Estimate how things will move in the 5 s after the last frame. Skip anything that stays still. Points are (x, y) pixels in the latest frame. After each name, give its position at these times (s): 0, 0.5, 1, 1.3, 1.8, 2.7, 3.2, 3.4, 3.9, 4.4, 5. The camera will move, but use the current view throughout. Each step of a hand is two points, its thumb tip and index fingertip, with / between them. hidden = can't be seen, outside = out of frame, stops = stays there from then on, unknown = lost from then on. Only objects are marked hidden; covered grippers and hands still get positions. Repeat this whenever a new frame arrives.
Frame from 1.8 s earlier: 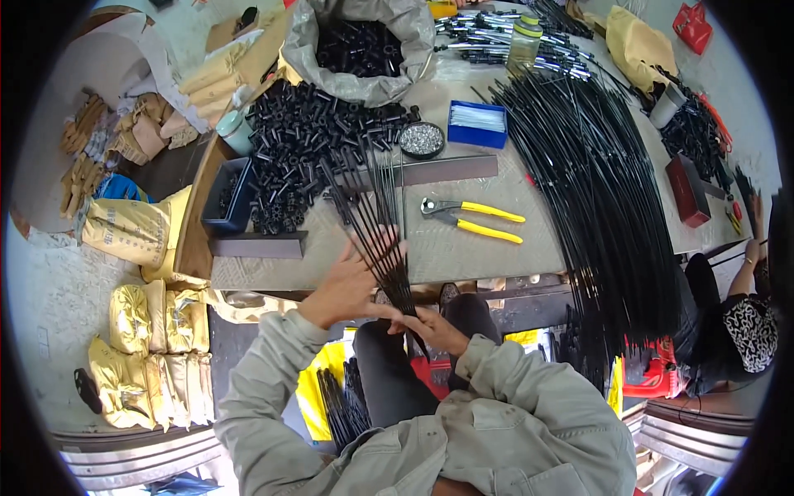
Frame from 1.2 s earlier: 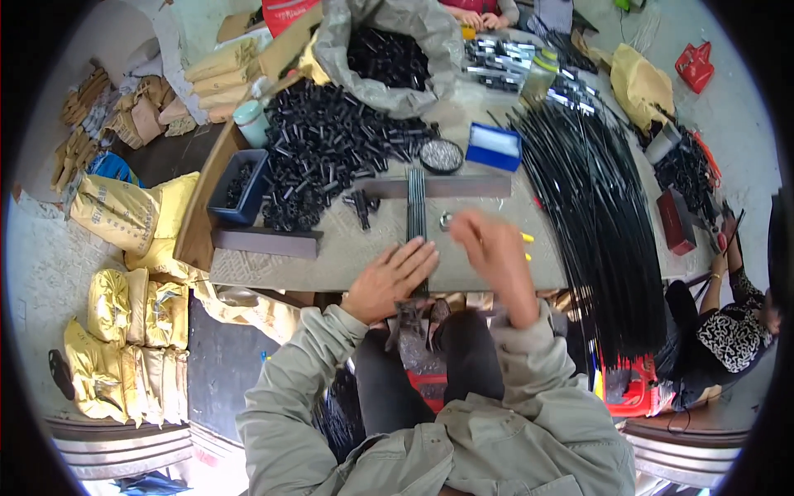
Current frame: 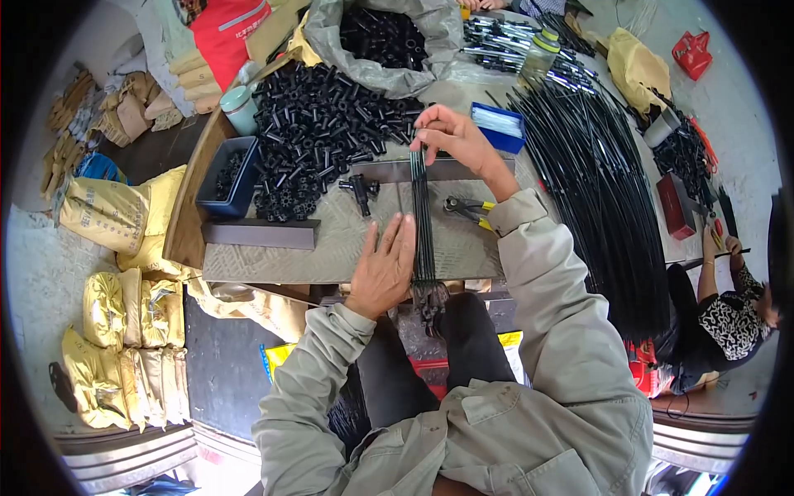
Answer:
bundle of black umbrella ribs: (424, 254) (422, 241) (421, 237) (423, 239) (420, 244) stops
short thin silver wire: hidden hidden hidden (491, 115) (429, 145) (427, 154) stops
left hand: (407, 259)/(409, 220) (417, 267)/(441, 227) (423, 282)/(438, 231) (430, 287)/(439, 232) (426, 276)/(432, 223) (403, 256)/(426, 224) (404, 257)/(427, 225) (412, 259)/(428, 223) (430, 282)/(430, 226) (433, 283)/(432, 225) (407, 257)/(432, 222)
right hand: (423, 134)/(417, 126) (429, 172)/(439, 172) (493, 119)/(496, 120) (497, 118)/(497, 121) (441, 144)/(437, 141) (445, 151)/(438, 151) (444, 149)/(439, 150) (442, 145)/(438, 146) (449, 145)/(444, 142) (449, 149)/(445, 149) (499, 122)/(499, 122)

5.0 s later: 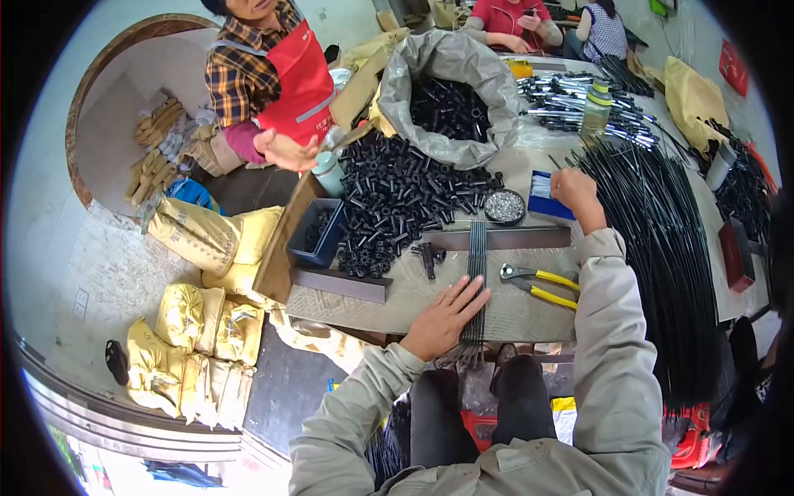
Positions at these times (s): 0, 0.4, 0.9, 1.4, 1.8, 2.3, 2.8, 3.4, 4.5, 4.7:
left hand: (463, 320)/(487, 290) (488, 359)/(486, 299) stops
right hand: (559, 190)/(559, 189) (559, 174)/(558, 176) (504, 222)/(498, 225) (507, 224)/(498, 223) (507, 225)/(496, 223) (502, 224)/(492, 222) (495, 219)/(492, 221) (494, 220)/(489, 217) (508, 220)/(506, 216) (489, 215)/(488, 214)

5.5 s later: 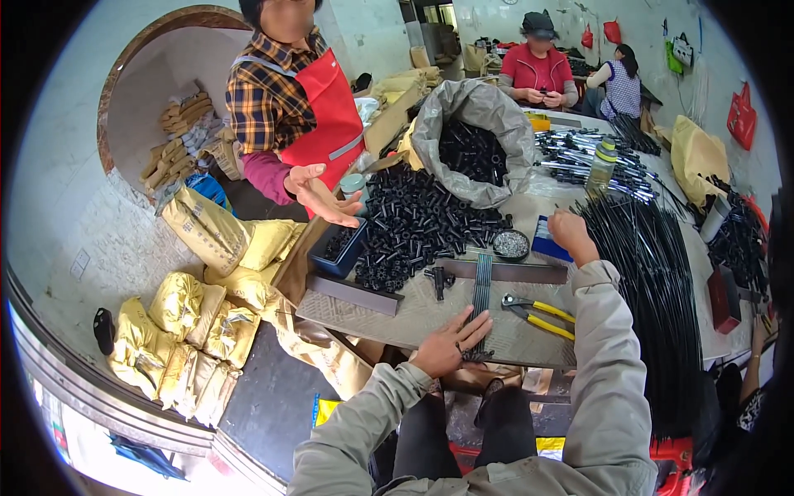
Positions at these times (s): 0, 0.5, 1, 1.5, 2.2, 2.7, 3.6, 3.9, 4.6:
bundle of black umbrella ribs: (478, 325) (480, 324) (482, 326) (479, 328) (472, 355) (472, 356) (472, 356) (474, 359) (477, 351)
short thin silver wire: hidden hidden hidden (572, 219) (497, 324) (496, 321) (490, 324) (490, 329) hidden
left hand: (475, 355)/(490, 321) (480, 361)/(492, 322) (480, 364)/(492, 321) (481, 361)/(491, 319) (484, 338)/(499, 312) (487, 331)/(501, 310) (483, 332)/(495, 313) (486, 341)/(498, 320) (488, 354)/(496, 321)
right hand: (556, 227)/(556, 229) (555, 229)/(554, 226) (556, 213)/(556, 203) (590, 221)/(579, 201) (513, 339)/(510, 335) (520, 329)/(512, 320) (511, 333)/(501, 323) (520, 331)/(516, 324) (500, 347)/(489, 319)

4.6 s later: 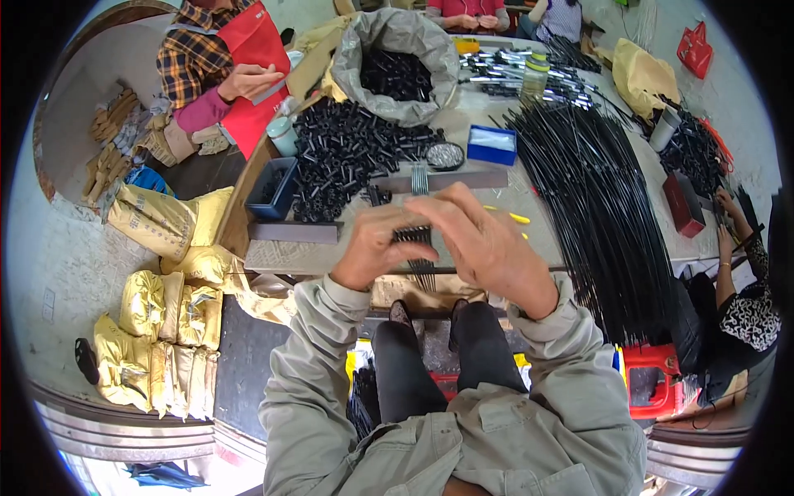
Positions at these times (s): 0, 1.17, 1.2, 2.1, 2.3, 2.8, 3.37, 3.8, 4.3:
bundle of black umbrella ribs: (419, 254) (420, 226) (420, 227) (425, 286) (438, 310) (465, 371) (427, 335) (442, 355) (434, 375)
left hand: (434, 259)/(434, 222) (435, 282)/(438, 242) (434, 283)/(438, 242) (424, 287)/(440, 251) (429, 293)/(444, 263) (408, 335)/(385, 315) (436, 371)/(436, 356) (442, 382)/(435, 366) (399, 351)/(431, 347)
right hand: (441, 245)/(420, 212) (417, 271)/(420, 260) (416, 271)/(419, 260) (455, 371)/(451, 366) (504, 418)/(488, 411) (610, 465)/(613, 449) (447, 399)/(437, 391) (443, 391)/(437, 383) (426, 327)/(393, 333)

